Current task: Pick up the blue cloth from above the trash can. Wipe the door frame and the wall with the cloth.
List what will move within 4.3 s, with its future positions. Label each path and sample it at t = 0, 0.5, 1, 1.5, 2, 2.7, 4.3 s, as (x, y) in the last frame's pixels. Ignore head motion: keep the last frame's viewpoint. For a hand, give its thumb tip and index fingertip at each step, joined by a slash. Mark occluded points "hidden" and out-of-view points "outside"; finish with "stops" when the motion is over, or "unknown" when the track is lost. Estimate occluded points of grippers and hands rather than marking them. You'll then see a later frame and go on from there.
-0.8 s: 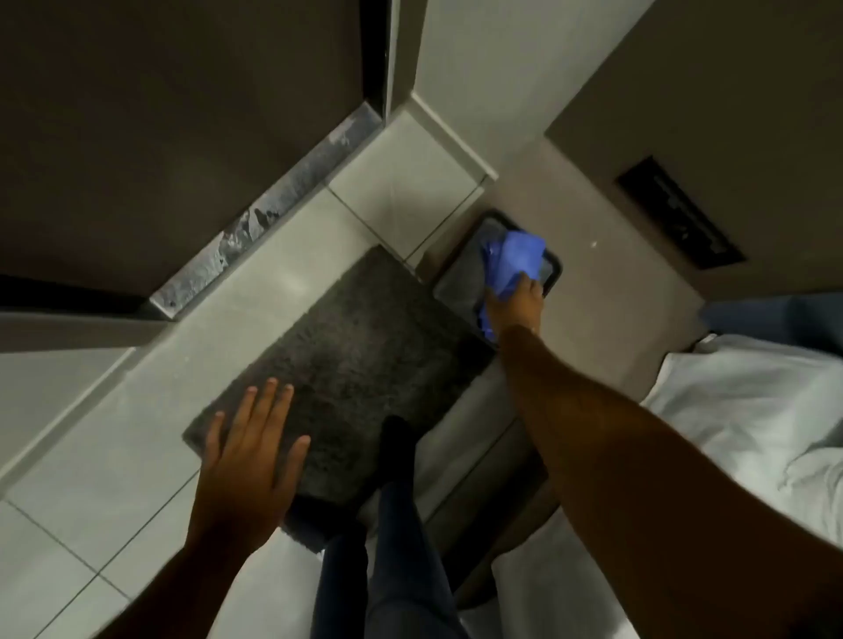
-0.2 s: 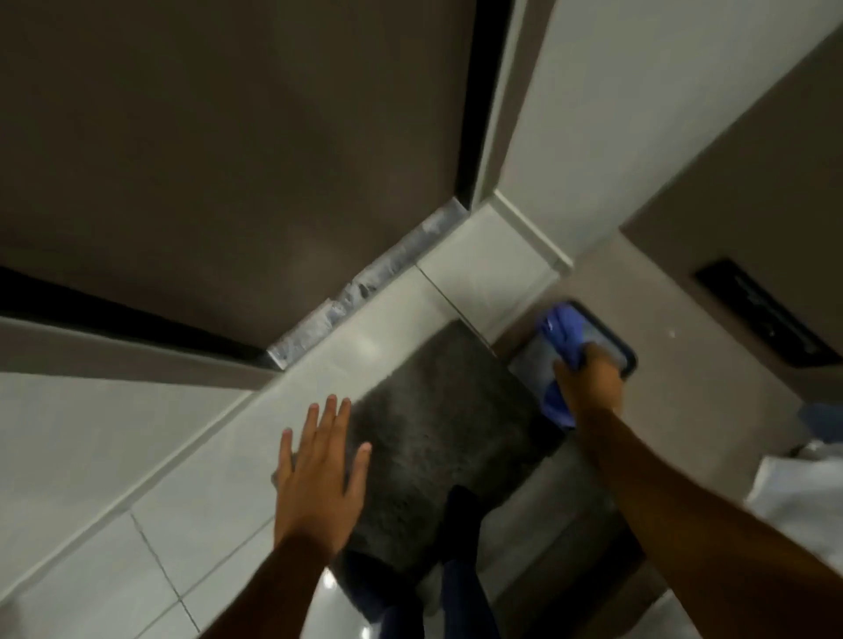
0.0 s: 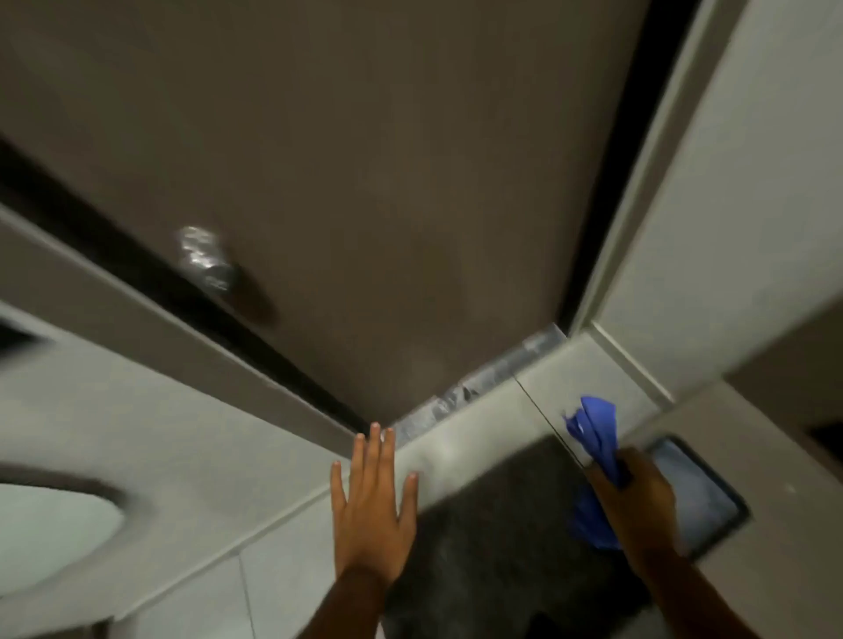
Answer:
blue cloth: (598, 461) outside outside outside hidden hidden hidden
right hand: (596, 466)/(603, 466) (1, 303)/outside outside outside unknown

